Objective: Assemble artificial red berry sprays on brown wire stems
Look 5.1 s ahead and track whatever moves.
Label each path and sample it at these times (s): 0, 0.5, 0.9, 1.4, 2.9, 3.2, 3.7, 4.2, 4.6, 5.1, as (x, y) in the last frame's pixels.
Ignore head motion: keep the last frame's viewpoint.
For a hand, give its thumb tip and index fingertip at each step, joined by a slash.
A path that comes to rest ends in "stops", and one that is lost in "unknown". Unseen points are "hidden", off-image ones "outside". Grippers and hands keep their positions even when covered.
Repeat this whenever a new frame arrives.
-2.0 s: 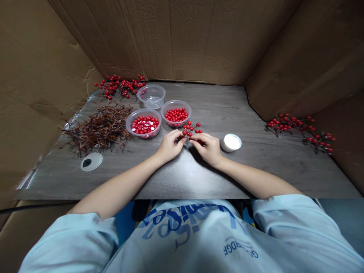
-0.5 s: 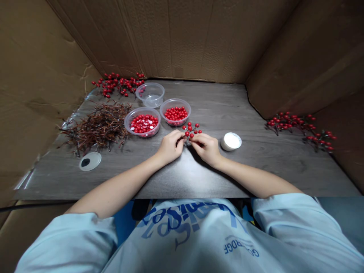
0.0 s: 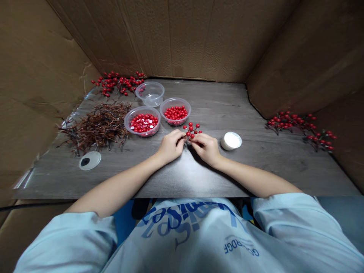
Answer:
red berry sprig on brown stem: (192, 131) (192, 132) (192, 130) (185, 126) (186, 131) (187, 131) (187, 132) (188, 132) (188, 131) (192, 126)
left hand: (183, 140)/(188, 140) (184, 140)/(189, 139) (185, 138)/(187, 138) (187, 135)/(185, 132) (187, 139)/(183, 137) (187, 138)/(184, 137) (189, 139)/(185, 138) (190, 139)/(186, 138) (190, 139)/(185, 138) (188, 135)/(184, 130)
right hand: (191, 142)/(189, 144) (190, 142)/(189, 144) (192, 138)/(188, 138) (189, 140)/(195, 142) (188, 143)/(192, 138) (188, 143)/(192, 138) (188, 143)/(192, 140) (188, 143)/(192, 140) (188, 143)/(191, 140) (190, 138)/(194, 135)

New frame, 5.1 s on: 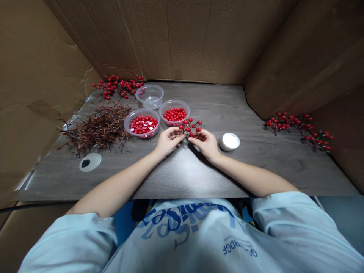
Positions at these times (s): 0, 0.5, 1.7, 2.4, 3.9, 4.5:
red berry sprig on brown stem: (191, 127) (191, 123) (304, 141) (294, 138) hidden hidden
left hand: (186, 136)/(183, 131) (185, 133)/(182, 133) (305, 152)/(302, 149) (290, 149)/(290, 148) (268, 112)/(279, 107) (127, 109)/(126, 102)
right hand: (188, 139)/(193, 136) (191, 136)/(197, 126) (313, 155)/(301, 149) (293, 150)/(289, 144) (271, 118)/(269, 105) (128, 115)/(122, 110)

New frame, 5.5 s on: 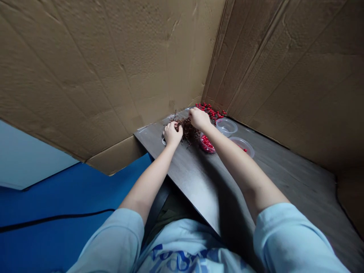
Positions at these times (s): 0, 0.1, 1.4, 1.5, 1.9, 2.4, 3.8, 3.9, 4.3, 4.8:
left hand: (179, 127)/(178, 125) (179, 127)/(178, 125) (182, 125)/(181, 124) (182, 125)/(182, 123) (187, 126)/(177, 119) (182, 125)/(181, 123) (181, 130)/(183, 121) (182, 130)/(184, 122) (184, 126)/(185, 122) (184, 127)/(185, 126)
right hand: (192, 117)/(190, 117) (193, 116)/(191, 116) (187, 115)/(186, 117) (189, 113)/(188, 115) (192, 110)/(192, 113) (189, 109)/(191, 114) (193, 115)/(195, 117) (190, 118)/(192, 119) (191, 124)/(189, 124) (195, 118)/(193, 118)

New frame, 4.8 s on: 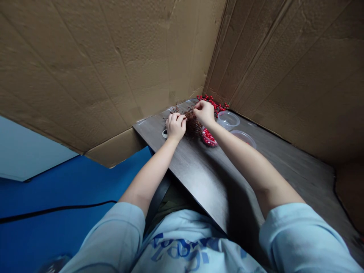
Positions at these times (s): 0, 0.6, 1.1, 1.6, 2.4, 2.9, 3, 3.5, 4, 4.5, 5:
bare brown branched wire stem: (192, 114) (205, 106) (223, 118) (256, 141) (303, 194) (295, 210) (292, 210) (291, 213) (291, 213) (296, 206) (297, 205)
left hand: (185, 120)/(186, 119) (185, 120)/(182, 116) (218, 122)/(220, 122) (256, 143)/(254, 143) (299, 188)/(297, 182) (296, 205)/(292, 203) (295, 206)/(290, 205) (294, 209)/(289, 207) (294, 212)/(291, 210) (295, 200)/(293, 199) (297, 206)/(298, 204)
right hand: (197, 110)/(195, 110) (207, 103)/(207, 100) (229, 109)/(227, 107) (257, 147)/(260, 146) (307, 207)/(300, 199) (302, 218)/(290, 213) (300, 219)/(287, 213) (296, 220)/(288, 220) (295, 222)/(284, 218) (308, 218)/(297, 212) (308, 216)/(303, 211)

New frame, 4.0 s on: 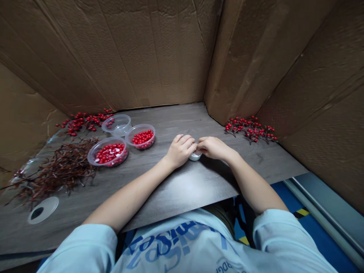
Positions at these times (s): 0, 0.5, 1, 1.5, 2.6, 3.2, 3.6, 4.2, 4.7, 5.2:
bare brown branched wire stem: (196, 148) (193, 143) (191, 143) (190, 146) (157, 157) (152, 152) (153, 152) stops
left hand: (195, 147)/(195, 146) (189, 141)/(190, 140) (190, 144)/(191, 142) (186, 147)/(190, 148) (157, 157)/(157, 157) (153, 151)/(153, 153) stops
right hand: (201, 150)/(197, 153) (201, 143)/(196, 145) (199, 143)/(196, 142) (197, 145)/(193, 148) (142, 134)/(139, 136) (145, 139)/(144, 140) (146, 141)/(147, 144) (145, 137)/(143, 140) (147, 143)/(145, 145) (146, 143)/(146, 144)

